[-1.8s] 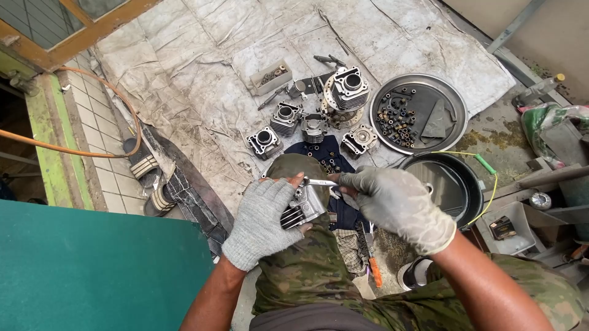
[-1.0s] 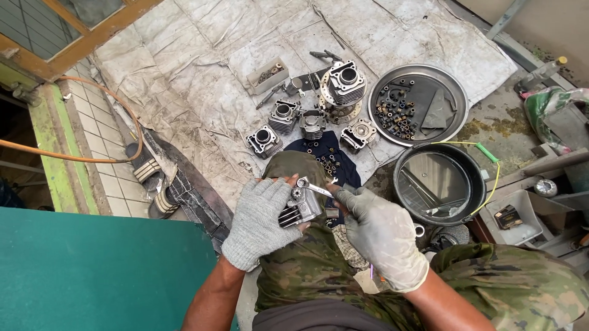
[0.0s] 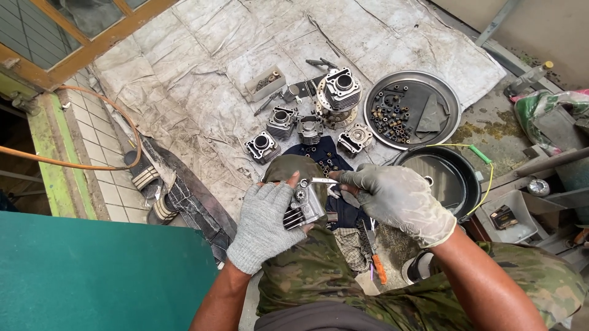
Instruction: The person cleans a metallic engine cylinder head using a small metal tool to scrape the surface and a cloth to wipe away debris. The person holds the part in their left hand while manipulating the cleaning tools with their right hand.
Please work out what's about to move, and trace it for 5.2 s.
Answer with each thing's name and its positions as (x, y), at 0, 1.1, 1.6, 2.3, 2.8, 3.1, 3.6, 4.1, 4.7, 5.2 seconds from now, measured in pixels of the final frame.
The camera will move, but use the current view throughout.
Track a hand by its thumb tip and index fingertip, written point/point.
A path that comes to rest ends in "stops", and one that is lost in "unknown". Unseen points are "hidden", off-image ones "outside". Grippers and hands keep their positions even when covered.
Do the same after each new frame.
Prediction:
finned metal engine cylinder head: (302, 206) (302, 204) (304, 204) (300, 202) (299, 206) (300, 209) (289, 208) stops
silver ring wrench: (359, 182) (360, 189) (361, 187) (358, 184) (359, 181) (360, 177) (350, 185) (352, 178) (350, 179) (346, 179)
left hand: (307, 227)/(299, 175) (309, 226)/(304, 176) (310, 226)/(303, 176) (309, 226)/(297, 177) (307, 229)/(300, 179) (305, 234)/(301, 178) (299, 231)/(295, 181) (298, 231)/(293, 183) stops
right hand: (344, 184)/(332, 181) (340, 186)/(326, 182) (342, 187)/(327, 179) (342, 187)/(327, 184) (345, 184)/(331, 177) (346, 181)/(329, 176) (332, 191)/(316, 187) (323, 188)/(299, 176) (314, 191)/(313, 194) (321, 188)/(309, 185)

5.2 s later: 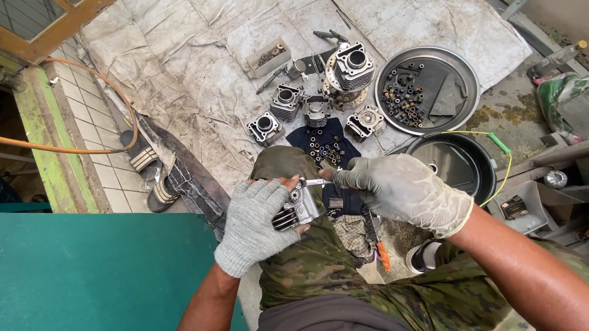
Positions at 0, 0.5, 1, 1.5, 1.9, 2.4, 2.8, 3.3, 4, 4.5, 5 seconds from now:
finned metal engine cylinder head: (294, 206) (295, 207) (302, 206) (304, 207) (298, 205) (285, 192) (294, 195) (293, 198) stops
silver ring wrench: (364, 178) (364, 185) (369, 184) (370, 186) (364, 181) (337, 209) (352, 212) (348, 208) (350, 206) (340, 227) (349, 213)
left hand: (303, 228)/(300, 177) (304, 228)/(298, 178) (311, 228)/(293, 172) (314, 229)/(298, 173) (312, 226)/(288, 171) (305, 206)/(260, 171) (313, 210)/(276, 172) (315, 217)/(274, 180) (309, 218)/(289, 199) (307, 215)/(271, 193) (307, 220)/(272, 195)
right hand: (335, 188)/(322, 183) (357, 195)/(319, 174) (362, 189)/(328, 167) (363, 191)/(337, 174) (369, 186)/(349, 167) (342, 220)/(335, 201) (355, 220)/(318, 194) (351, 211)/(309, 193) (358, 210)/(313, 185) (344, 236)/(322, 201) (355, 227)/(313, 199)

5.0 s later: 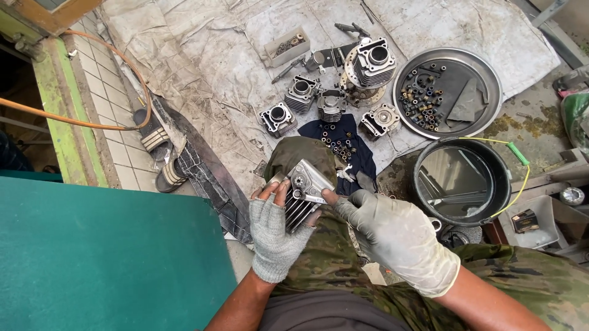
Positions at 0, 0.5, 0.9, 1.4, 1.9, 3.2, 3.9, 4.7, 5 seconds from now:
finned metal engine cylinder head: (304, 193) (309, 189) (314, 187) (311, 191) (308, 191) (312, 187) (314, 188) (262, 202) (250, 205)
silver ring wrench: (361, 210) (366, 206) (369, 206) (361, 223) (360, 225) (364, 218) (362, 222) (388, 190) (370, 187)
left hand: (317, 213)/(285, 184) (320, 211)/(301, 192) (323, 208)/(305, 191) (323, 210)/(298, 184) (320, 206)/(289, 179) (328, 205)/(291, 177) (326, 204)/(294, 175) (281, 217)/(240, 194) (264, 221)/(222, 199)
right hand: (365, 224)/(326, 193) (366, 211)/(330, 183) (375, 221)/(332, 188) (360, 226)/(333, 195) (367, 223)/(331, 194) (361, 223)/(336, 192) (364, 233)/(336, 193) (386, 193)/(385, 182) (385, 222)/(385, 224)

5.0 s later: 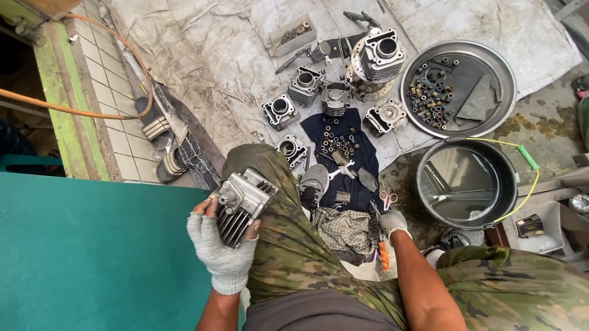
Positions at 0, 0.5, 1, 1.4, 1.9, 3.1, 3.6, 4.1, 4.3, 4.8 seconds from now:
finned metal engine cylinder head: (243, 205) (241, 204) (238, 209) (247, 203) (266, 203) (247, 202) (261, 207) (275, 209) (279, 206) (282, 202)
silver ring wrench: (377, 184) (354, 174) stops
small folded abrasive cloth: (343, 197) (343, 197) (343, 197) (343, 197) (343, 197) (325, 155) (335, 184) (317, 198) stops
left hand: (256, 222)/(214, 199) (251, 222)/(211, 200) (249, 226)/(206, 207) (254, 225)/(214, 202) (278, 230)/(238, 200) (252, 227)/(219, 178) (271, 234)/(247, 185) (289, 236)/(266, 182) (293, 233)/(272, 178) (295, 230)/(278, 175)
right hand: (386, 220)/(385, 222) (377, 225)/(371, 213) (375, 228)/(375, 225) (361, 213)/(355, 205) (348, 204)/(340, 193) (323, 165)/(327, 159) (325, 190)/(330, 183) (319, 201)/(319, 201) (315, 200)/(311, 200) (315, 201)/(308, 197)

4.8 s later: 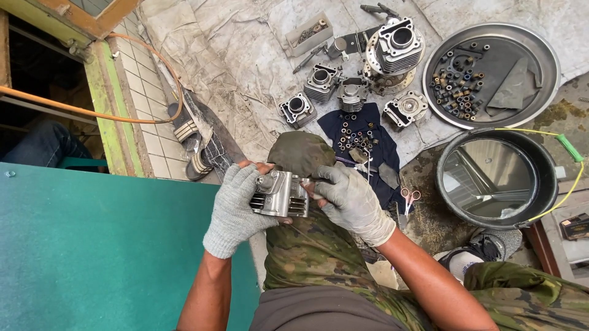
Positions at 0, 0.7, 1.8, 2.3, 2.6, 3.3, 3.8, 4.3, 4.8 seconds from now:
right hand: (313, 194)/(309, 190) (319, 186)/(312, 189) (320, 187)/(319, 187) (327, 190)/(316, 184) (325, 187)/(319, 188) (327, 190)/(317, 188) (321, 196)/(309, 195) (317, 185)/(314, 189) (326, 186)/(316, 186)

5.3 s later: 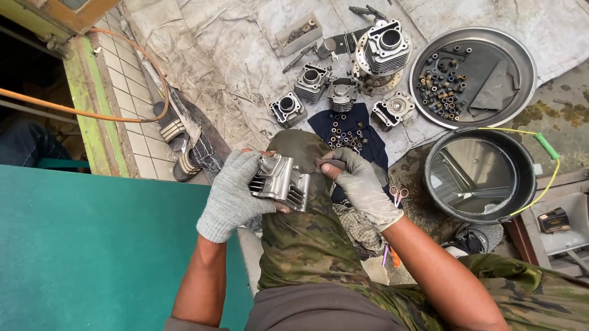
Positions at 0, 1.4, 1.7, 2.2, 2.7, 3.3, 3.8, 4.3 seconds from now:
small folded abrasive cloth: (329, 165) (309, 187) (310, 184) (305, 180) stops
right hand: (321, 166)/(322, 157) (308, 190)/(302, 181) (310, 186)/(301, 183) (319, 189)/(310, 188) (320, 183)/(298, 184) (322, 184)/(309, 185) (317, 184)/(309, 184) (314, 187)/(306, 186)

